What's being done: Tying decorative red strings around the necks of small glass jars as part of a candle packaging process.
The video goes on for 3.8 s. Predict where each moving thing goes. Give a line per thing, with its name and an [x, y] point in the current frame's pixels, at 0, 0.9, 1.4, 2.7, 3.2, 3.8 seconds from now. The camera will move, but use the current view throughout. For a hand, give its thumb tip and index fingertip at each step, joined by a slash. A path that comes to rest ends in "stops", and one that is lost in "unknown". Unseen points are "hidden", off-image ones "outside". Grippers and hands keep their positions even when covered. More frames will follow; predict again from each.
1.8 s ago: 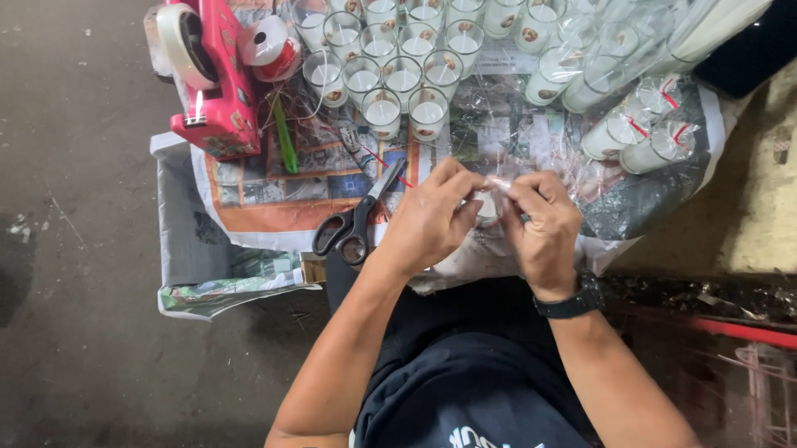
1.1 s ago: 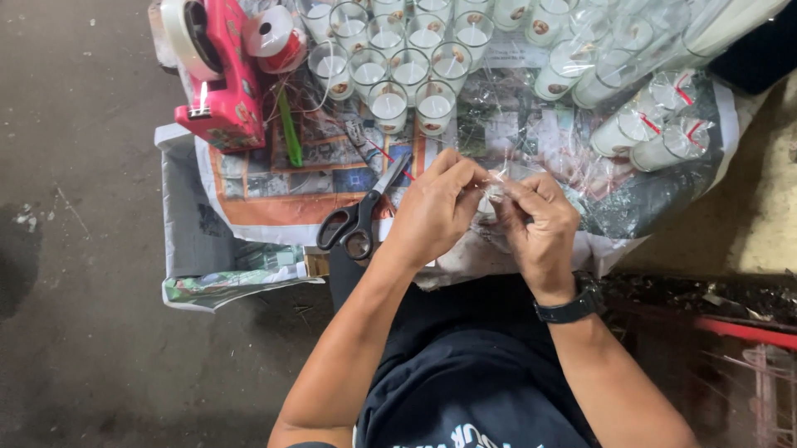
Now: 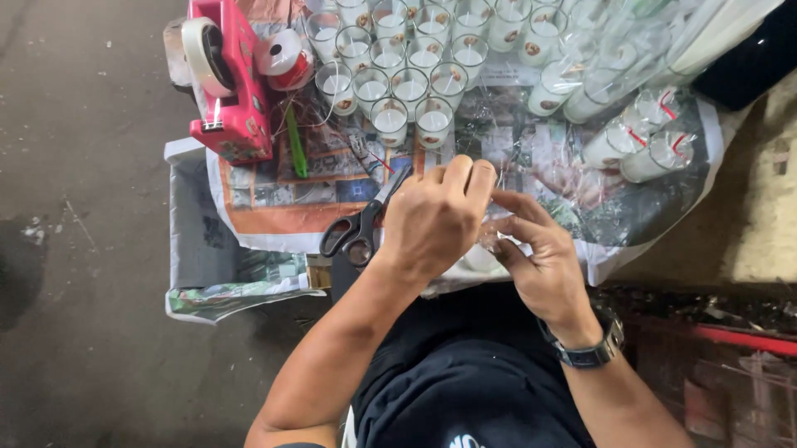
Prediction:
glass candle wrapped in cellophane: [482, 253] [484, 262] [540, 237] [513, 199] [501, 205] [534, 154]
thin pale string: [488, 221] [494, 234] [499, 194] hidden hidden hidden
left hand: [473, 181]/[475, 175] [496, 192]/[487, 180] [452, 189]/[459, 207] [525, 263]/[530, 263] [520, 238]/[510, 241] [522, 233]/[532, 219]
right hand: [486, 239]/[479, 236] [472, 250]/[475, 260] [544, 218]/[533, 223] [579, 188]/[558, 188] [566, 211]/[554, 214] [572, 192]/[565, 182]

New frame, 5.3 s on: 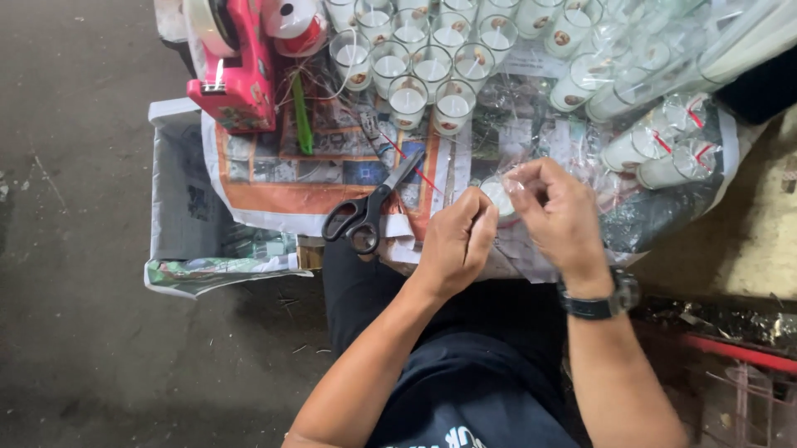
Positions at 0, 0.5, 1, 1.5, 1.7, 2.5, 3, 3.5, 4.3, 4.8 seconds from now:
thin pale string: hidden hidden hidden hidden hidden [508, 175] hidden hidden hidden [537, 196]
left hand: [494, 208]/[492, 221] [492, 192]/[492, 207] [509, 236]/[503, 244] [515, 218]/[507, 237] [514, 185]/[521, 203] [505, 172]/[502, 174] [530, 194]/[531, 199] [526, 168]/[516, 155] [521, 171]/[513, 183] [490, 182]/[473, 185]
right hand: [507, 184]/[509, 179] [508, 190]/[505, 174] [504, 175]/[499, 182] [509, 199]/[502, 190] [511, 178]/[513, 187] [511, 172]/[506, 176] [514, 166]/[506, 176] [524, 178]/[518, 179] [504, 198]/[523, 175] [579, 192]/[556, 217]

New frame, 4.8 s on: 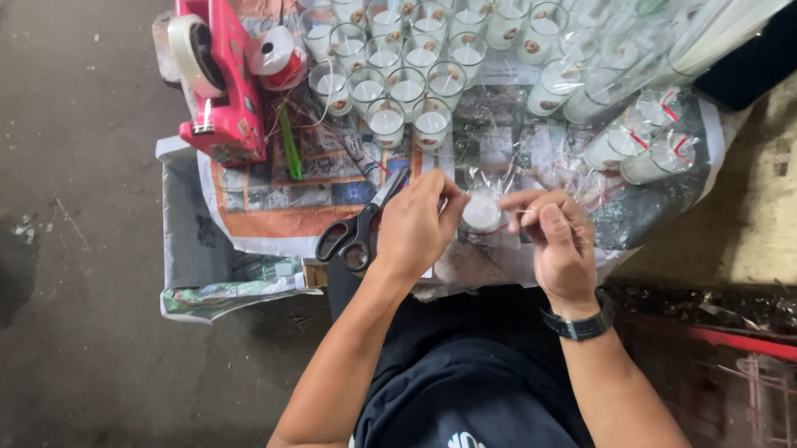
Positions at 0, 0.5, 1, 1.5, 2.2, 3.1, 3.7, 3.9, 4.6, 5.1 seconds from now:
glass candle wrapped in cellophane: [482, 213] [482, 213] [482, 213] [482, 213] [489, 233] [485, 230] [475, 212] stops
black-handled scissors: [365, 219] [365, 219] [365, 219] [365, 219] [365, 219] [365, 219] [365, 219] [365, 219] [373, 228] [468, 290]
thin pale string: [513, 209] [498, 210] [484, 210] [493, 207] [507, 203] [500, 204] [487, 229] [494, 237] [494, 215] [493, 199]
left hand: [468, 198]/[452, 203] [430, 174]/[416, 170] [468, 214]/[451, 221] [475, 184]/[473, 179] [502, 196]/[501, 200] [494, 203]/[497, 209] [445, 190]/[437, 195] [372, 216]/[358, 193] [363, 267]/[370, 212] [469, 342]/[477, 298]
right hand: [550, 204]/[532, 229] [667, 273]/[610, 254] [511, 221]/[500, 217] [488, 245]/[481, 241] [501, 215]/[492, 217] [494, 213]/[501, 210] [511, 222]/[503, 241] [502, 223]/[497, 233] [471, 201]/[464, 202] [514, 191]/[500, 198]

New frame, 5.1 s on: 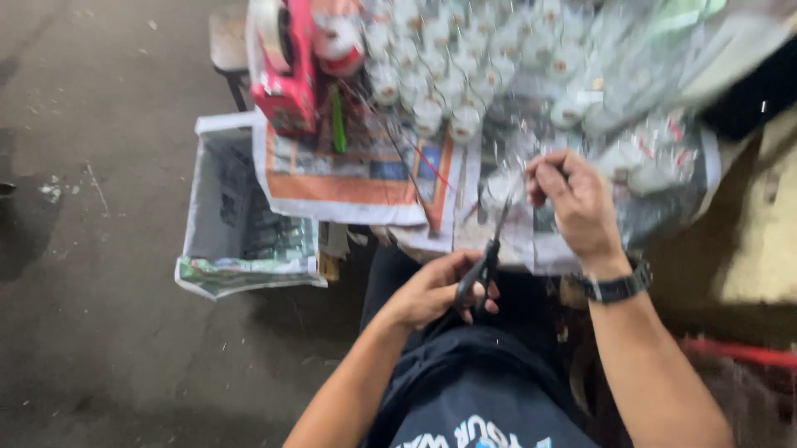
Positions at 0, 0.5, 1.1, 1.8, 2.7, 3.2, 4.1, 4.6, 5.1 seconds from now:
black-handled scissors: [491, 251] [490, 232] [384, 185] stops
thin red ribbon: [437, 173] [437, 173] [510, 209] [524, 208] [501, 162] [504, 197] [500, 167] stops
left hand: [487, 295]/[496, 263] [484, 266]/[492, 244] [356, 212]/[359, 200] [525, 211]/[515, 209] [490, 163]/[486, 163] [494, 198]/[501, 193] [498, 163]/[499, 164] [493, 165]/[492, 168] [495, 163]/[493, 171]
right hand: [542, 165]/[528, 172] [544, 171]/[534, 175] [521, 213]/[527, 211] [523, 213]/[532, 214] [509, 162]/[509, 161] [497, 204]/[501, 203] [497, 178]/[496, 169] [505, 167]/[504, 168] [512, 166]/[504, 162]

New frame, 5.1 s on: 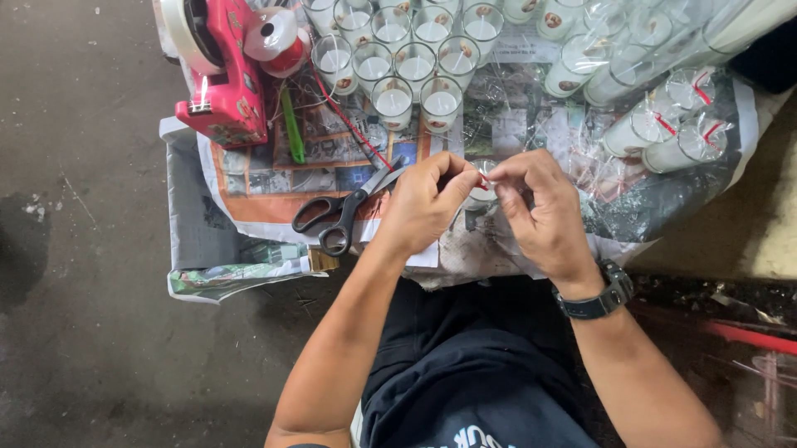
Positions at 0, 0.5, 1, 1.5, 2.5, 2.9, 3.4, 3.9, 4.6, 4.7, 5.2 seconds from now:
glass candle wrapped in cellophane: [482, 193] [482, 193] [482, 193] [470, 188] [516, 194] stops
black-handled scissors: [351, 204] [351, 204] [351, 204] [351, 204] [345, 215] [439, 277] [459, 321] [514, 262] [450, 236] [438, 217] [465, 191]
thin red ribbon: [483, 183] [484, 184] [483, 193] [489, 201] [528, 192] [530, 187] [529, 189] [532, 191] [528, 188] [528, 188] [526, 180]
left hand: [477, 173]/[477, 181] [466, 179]/[460, 177] [469, 225]/[460, 218] [491, 224]/[470, 233] [323, 251]/[334, 202] [433, 321]/[445, 283] [463, 375]/[471, 324] [521, 312]/[518, 273] [423, 286]/[437, 225] [412, 263]/[423, 201] [444, 203]/[449, 180]
right hand: [497, 179]/[488, 175] [496, 178]/[497, 180] [527, 173]/[530, 147] [490, 167]/[495, 166] [533, 204]/[550, 161] [543, 203]/[547, 212] [540, 202]/[540, 207] [552, 203]/[551, 215] [531, 179]/[533, 145] [522, 171]/[518, 150] [524, 169]/[523, 162]

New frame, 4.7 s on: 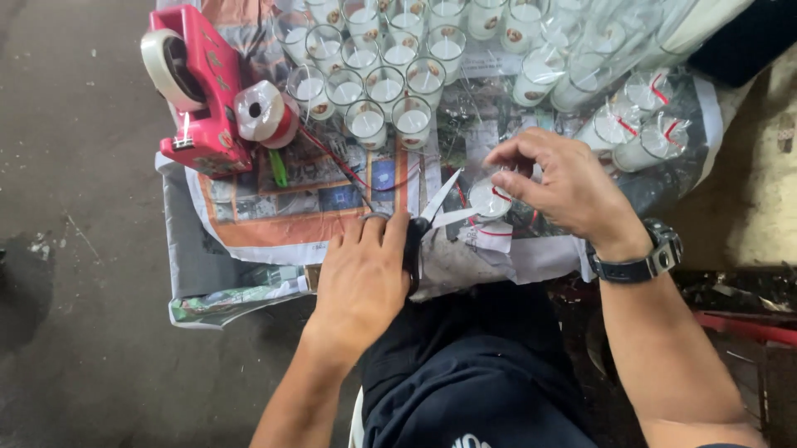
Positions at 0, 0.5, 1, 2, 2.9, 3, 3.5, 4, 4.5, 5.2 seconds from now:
glass candle wrapped in cellophane: [489, 199] [489, 199] [491, 197] [561, 119] stops
black-handled scissors: [420, 227] [443, 200] [346, 218] [338, 225] stops
spool of red ribbon: [265, 115] [265, 115] [265, 115] [265, 115] [257, 119] [255, 116] [228, 9] outside stops
thin red ribbon: [501, 194] [497, 186] [525, 159] [578, 108] stops
left hand: [398, 273]/[403, 212] [421, 213]/[425, 191] [330, 266]/[327, 225] [314, 238]/[322, 226] [247, 128]/[247, 92] [242, 125]/[244, 103] [202, 5]/outside [261, 62]/[269, 72] [240, 39]/[238, 54] [291, 104]/[286, 107]
right hand: [491, 177]/[487, 158] [494, 176]/[492, 169] [480, 215]/[478, 165] unknown

